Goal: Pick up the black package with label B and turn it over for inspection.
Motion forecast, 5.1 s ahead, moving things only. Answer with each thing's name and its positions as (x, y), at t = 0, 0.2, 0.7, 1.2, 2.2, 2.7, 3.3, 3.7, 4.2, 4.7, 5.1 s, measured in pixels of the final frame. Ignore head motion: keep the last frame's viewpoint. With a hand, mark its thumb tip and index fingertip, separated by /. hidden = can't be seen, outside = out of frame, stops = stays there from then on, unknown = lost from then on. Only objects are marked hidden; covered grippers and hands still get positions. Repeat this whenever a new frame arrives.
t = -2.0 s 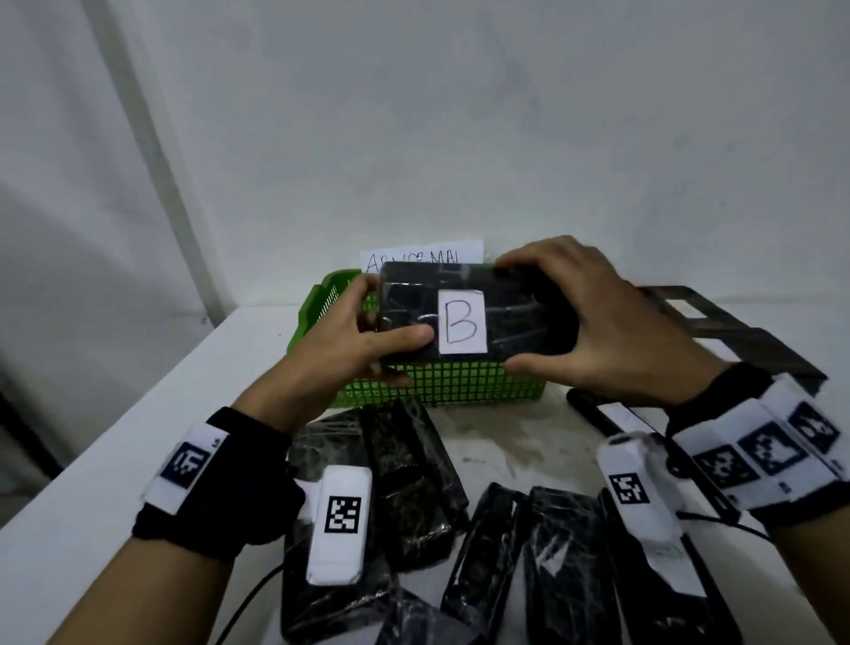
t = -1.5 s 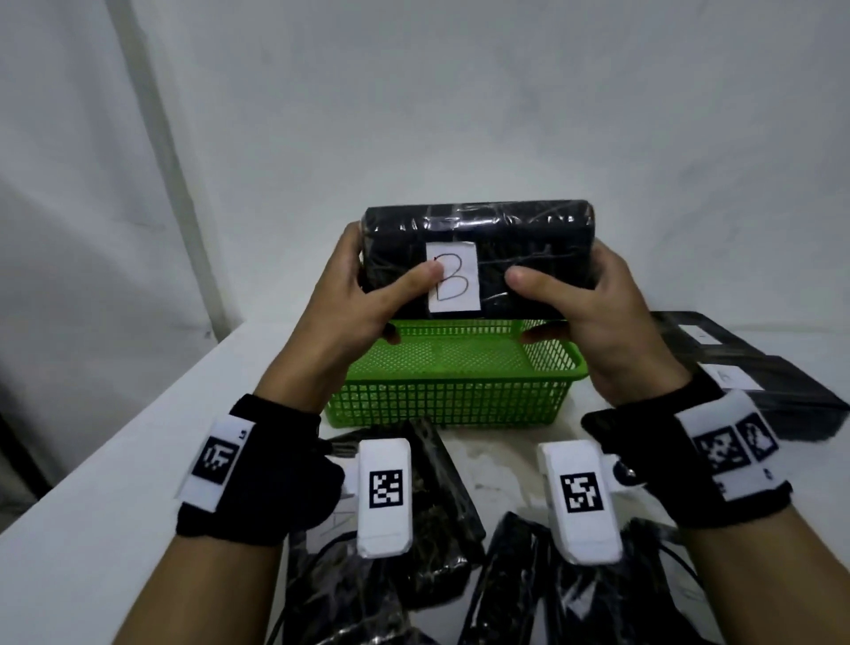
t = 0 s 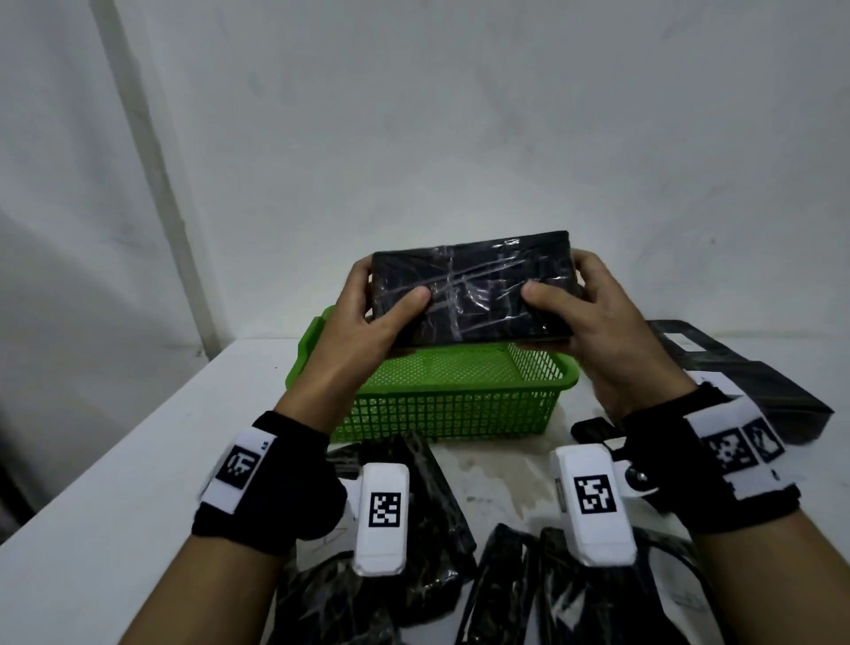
black wrapped package labelled B: (473, 290) (478, 300) (489, 296) (480, 305) (479, 315) (519, 301) (500, 271) (482, 293) (499, 267) (485, 290) (561, 313)
left hand: (422, 290)/(399, 256) (416, 276)/(413, 260) (408, 255)/(414, 252) (423, 295)/(398, 246) (432, 266)/(483, 289) (482, 372)/(491, 293) (455, 347)/(466, 263) (432, 271)/(471, 270) (480, 323)/(470, 283) (447, 262)/(448, 228) (502, 293)/(502, 263)
right hand: (521, 288)/(535, 256) (516, 316)/(540, 251) (539, 293)/(561, 269) (514, 296)/(547, 248) (464, 358)/(477, 247) (492, 290)/(512, 260) (524, 245)/(514, 232) (492, 305)/(496, 261) (500, 291)/(523, 248) (503, 348)/(494, 250) (586, 364)/(553, 269)

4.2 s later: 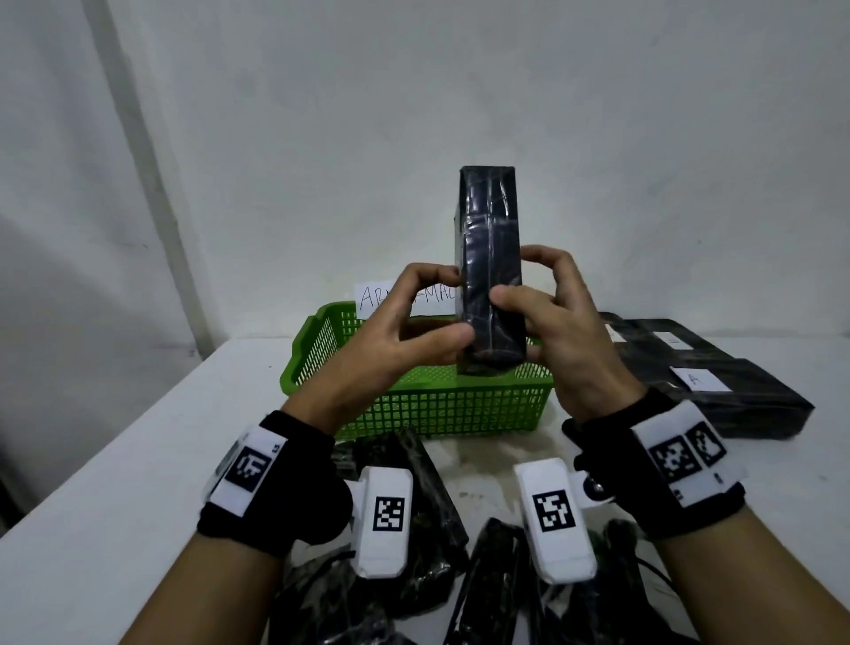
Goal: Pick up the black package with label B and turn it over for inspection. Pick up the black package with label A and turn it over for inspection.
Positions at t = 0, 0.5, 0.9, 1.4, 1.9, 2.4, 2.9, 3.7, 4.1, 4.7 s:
black wrapped package labelled B: (489, 266) (472, 288) (557, 313) (733, 451) (726, 454) (743, 461) (793, 454) stops
large flat black package with red A label: (316, 575) (316, 575) (316, 575) (316, 575) (316, 575) (316, 575) (316, 575) (364, 296) (502, 276) (504, 271)
left hand: (471, 321)/(461, 282) (439, 261)/(440, 228) (493, 292)/(493, 263) (663, 436)/(655, 438) (643, 456)/(618, 480) (609, 404)/(604, 425) (309, 467)/(304, 439) (322, 301)/(290, 280) (459, 285)/(440, 263) (444, 263)/(422, 241)
right hand: (491, 290)/(513, 248) (493, 346)/(484, 250) (575, 361)/(543, 268) (770, 472)/(698, 404) (760, 473)/(681, 406) (682, 446)/(635, 372) (344, 508)/(344, 464) (431, 284)/(483, 238) (528, 288)/(568, 243) (532, 279)/(592, 236)

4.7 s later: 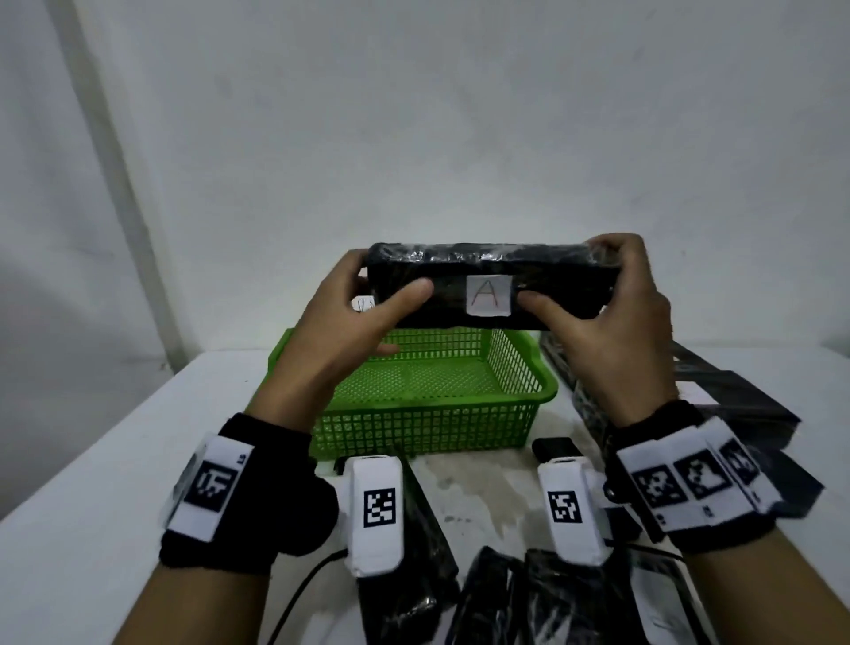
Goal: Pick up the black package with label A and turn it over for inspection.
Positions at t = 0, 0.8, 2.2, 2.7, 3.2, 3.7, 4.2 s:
large flat black package with red A label: (491, 286) (501, 289) (490, 303) (512, 278) (490, 299) (490, 262) (501, 251)
left hand: (427, 276)/(404, 252) (407, 252)/(411, 262) (423, 283)/(406, 280) (406, 275)/(423, 238) (505, 325)/(483, 257) (457, 292)/(450, 278) (474, 322)/(466, 284)
right hand: (520, 293)/(581, 248) (543, 272)/(581, 250) (534, 285)/(548, 283) (560, 269)/(588, 258) (496, 291)/(494, 284) (503, 314)/(504, 259) (507, 314)/(522, 269)

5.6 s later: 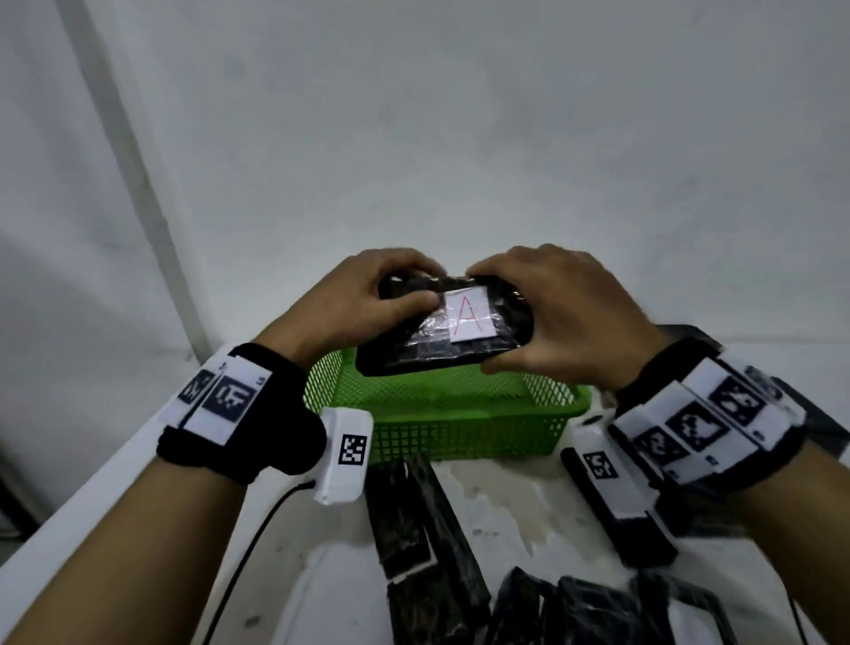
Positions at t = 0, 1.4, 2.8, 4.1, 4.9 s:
large flat black package with red A label: (445, 323) (388, 337) (392, 395) stops
small black package with blue A label: (396, 519) (396, 519) (419, 411) (516, 359) (519, 352)
left hand: (438, 293)/(447, 273) (342, 292)/(344, 265) (377, 395)/(411, 404) (508, 371)/(507, 338) (503, 357)/(497, 324)
right hand: (476, 378)/(467, 278) (402, 351)/(407, 320) (442, 441)/(425, 383) (526, 366)/(540, 346) (521, 357)/(535, 346)

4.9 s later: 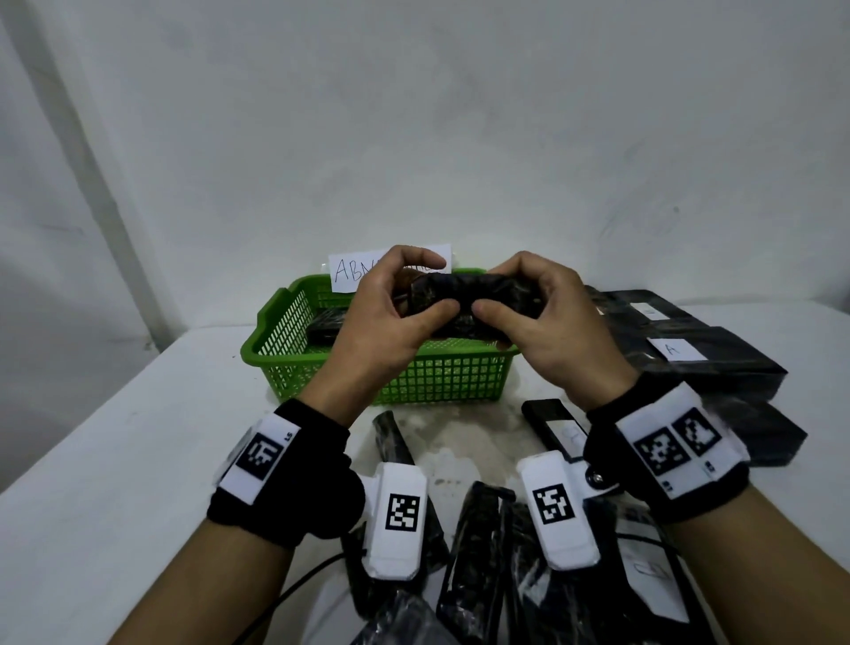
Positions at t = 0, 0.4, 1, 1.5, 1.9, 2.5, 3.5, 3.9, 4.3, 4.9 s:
small black package with blue A label: (474, 305) (469, 307) (467, 282) (481, 280) (531, 275) (473, 287) (491, 293) (470, 303) (486, 293) (476, 315)
left hand: (454, 302)/(447, 269) (462, 304)/(456, 288) (443, 281)/(435, 261) (435, 292)/(450, 257) (470, 270)/(499, 256) (470, 319)/(469, 298) (474, 316)/(469, 287) (443, 296)/(432, 281) (442, 284)/(436, 260) (435, 318)/(426, 278)
right hand: (471, 300)/(484, 288) (478, 306)/(474, 284) (481, 292)/(490, 252) (499, 275)/(525, 249) (490, 293)/(482, 264) (475, 302)/(494, 220) (519, 292)/(506, 264) (484, 306)/(482, 285) (500, 309)/(496, 283) (488, 312)/(483, 284)

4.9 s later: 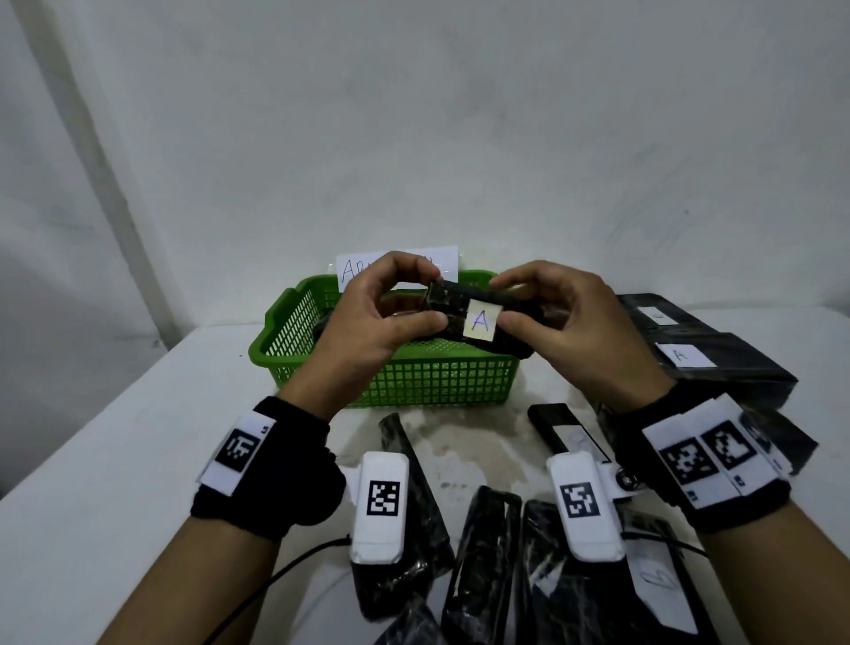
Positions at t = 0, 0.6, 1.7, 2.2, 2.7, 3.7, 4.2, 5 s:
large flat black package with red A label: (323, 328) (323, 328) (323, 328) (366, 294) (372, 299) (361, 325) stops
small black package with blue A label: (483, 319) (450, 281) (452, 303) (445, 309) (438, 316) (440, 336) stops
long slim black package with cream A label: (420, 489) (420, 489) (420, 489) (420, 489) (420, 489) (431, 408) (446, 305) (461, 305)
left hand: (443, 323)/(435, 282) (406, 301)/(408, 295) (407, 337)/(410, 330) (410, 302)/(414, 305) (413, 279)/(413, 296) (408, 395)/(381, 350) (416, 318)/(401, 297) (429, 307)/(416, 297)
right hand: (496, 317)/(491, 289) (453, 286)/(460, 270) (461, 283)/(458, 277) unknown

